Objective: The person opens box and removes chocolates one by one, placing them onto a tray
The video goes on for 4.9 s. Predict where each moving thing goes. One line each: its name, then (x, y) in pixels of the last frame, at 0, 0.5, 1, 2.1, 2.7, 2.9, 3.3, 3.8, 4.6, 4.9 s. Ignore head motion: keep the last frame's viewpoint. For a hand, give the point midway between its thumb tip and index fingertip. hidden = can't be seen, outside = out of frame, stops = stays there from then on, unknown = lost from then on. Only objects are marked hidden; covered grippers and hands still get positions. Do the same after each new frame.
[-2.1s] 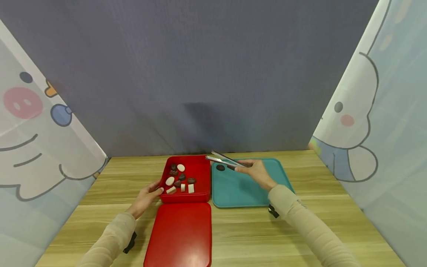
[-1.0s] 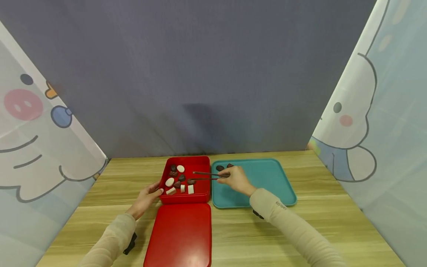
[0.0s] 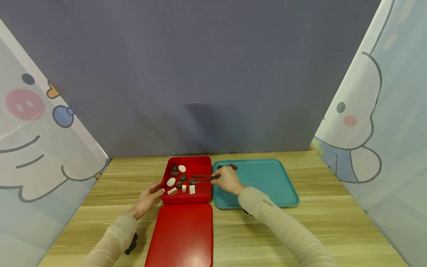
metal tongs: (206, 179) (204, 179) (204, 179) (212, 173) (220, 171) (225, 167) (238, 165) (253, 165) (259, 168) (259, 169)
brown oval chocolate: (192, 181) (192, 181) (190, 180) (195, 172) (200, 169) (204, 164) (217, 162) (233, 162) (242, 165) (243, 166)
right hand: (209, 182) (208, 182) (208, 182) (218, 179) (226, 176) (231, 173) (245, 171) (261, 172) (268, 174) (268, 174)

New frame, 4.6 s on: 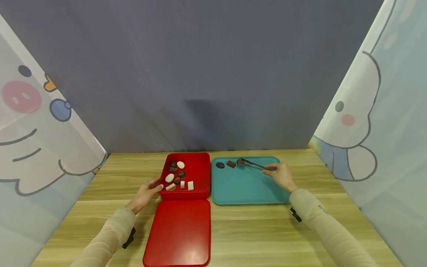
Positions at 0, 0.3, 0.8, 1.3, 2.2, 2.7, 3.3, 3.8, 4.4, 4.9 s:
metal tongs: (257, 165) (257, 166) (259, 166) (259, 167) (255, 161) (243, 159) (224, 166) (214, 173) (207, 180) (203, 181)
right hand: (266, 171) (266, 172) (267, 172) (267, 173) (262, 168) (249, 165) (230, 172) (220, 179) (212, 184) (208, 185)

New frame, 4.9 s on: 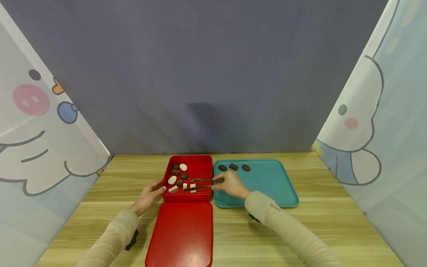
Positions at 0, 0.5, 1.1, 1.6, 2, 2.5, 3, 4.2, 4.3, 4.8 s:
metal tongs: (206, 183) (202, 184) (201, 183) (199, 183) (199, 183) (201, 182) (205, 177) (224, 167) (227, 167) (238, 167)
white heart-shaped chocolate: (185, 186) (185, 186) (185, 186) (185, 185) (185, 186) (186, 184) (190, 178) (206, 165) (208, 164) (220, 164)
right hand: (210, 187) (207, 188) (204, 186) (202, 186) (202, 185) (204, 184) (209, 182) (230, 173) (232, 172) (244, 172)

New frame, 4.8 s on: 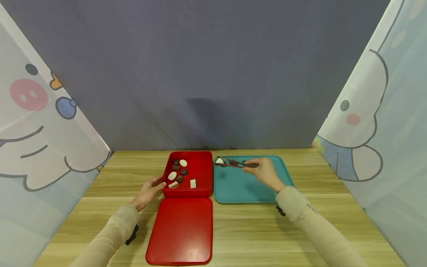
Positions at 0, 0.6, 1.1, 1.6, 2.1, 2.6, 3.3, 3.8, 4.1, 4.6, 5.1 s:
metal tongs: (238, 163) (243, 167) (243, 172) (242, 172) (242, 172) (241, 173) (242, 169) (240, 163) (233, 163) (219, 170) (213, 176)
white heart-shaped chocolate: (220, 161) (226, 165) (227, 169) stops
right hand: (244, 169) (250, 173) (250, 177) (248, 178) (248, 178) (248, 179) (249, 175) (246, 169) (240, 169) (225, 176) (220, 180)

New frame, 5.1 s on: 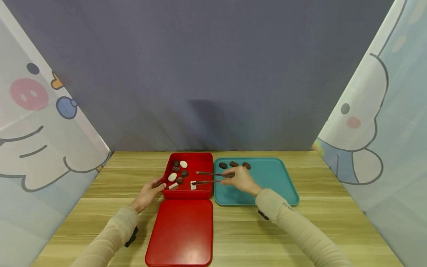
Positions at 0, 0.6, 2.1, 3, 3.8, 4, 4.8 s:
metal tongs: (213, 178) (210, 181) (207, 180) (208, 176) (230, 169) (235, 168) (251, 170)
white rectangular chocolate: (193, 185) (193, 185) (193, 181) (192, 175) (211, 167) (216, 165) (230, 165)
right hand: (220, 182) (215, 185) (212, 184) (213, 182) (235, 176) (241, 174) (256, 175)

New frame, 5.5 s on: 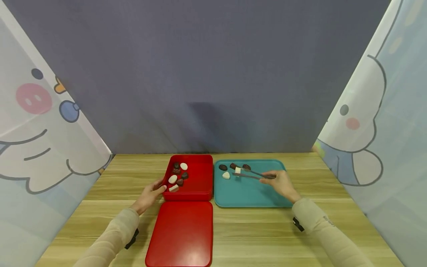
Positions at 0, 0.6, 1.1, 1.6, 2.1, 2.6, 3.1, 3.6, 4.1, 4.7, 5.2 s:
metal tongs: (256, 175) (255, 176) (255, 177) (254, 177) (253, 170) (230, 165) (216, 164) (204, 165) (200, 166) (197, 167) (195, 167)
right hand: (263, 181) (262, 182) (261, 183) (262, 183) (259, 176) (234, 170) (221, 169) (209, 170) (203, 170) (199, 171) (197, 170)

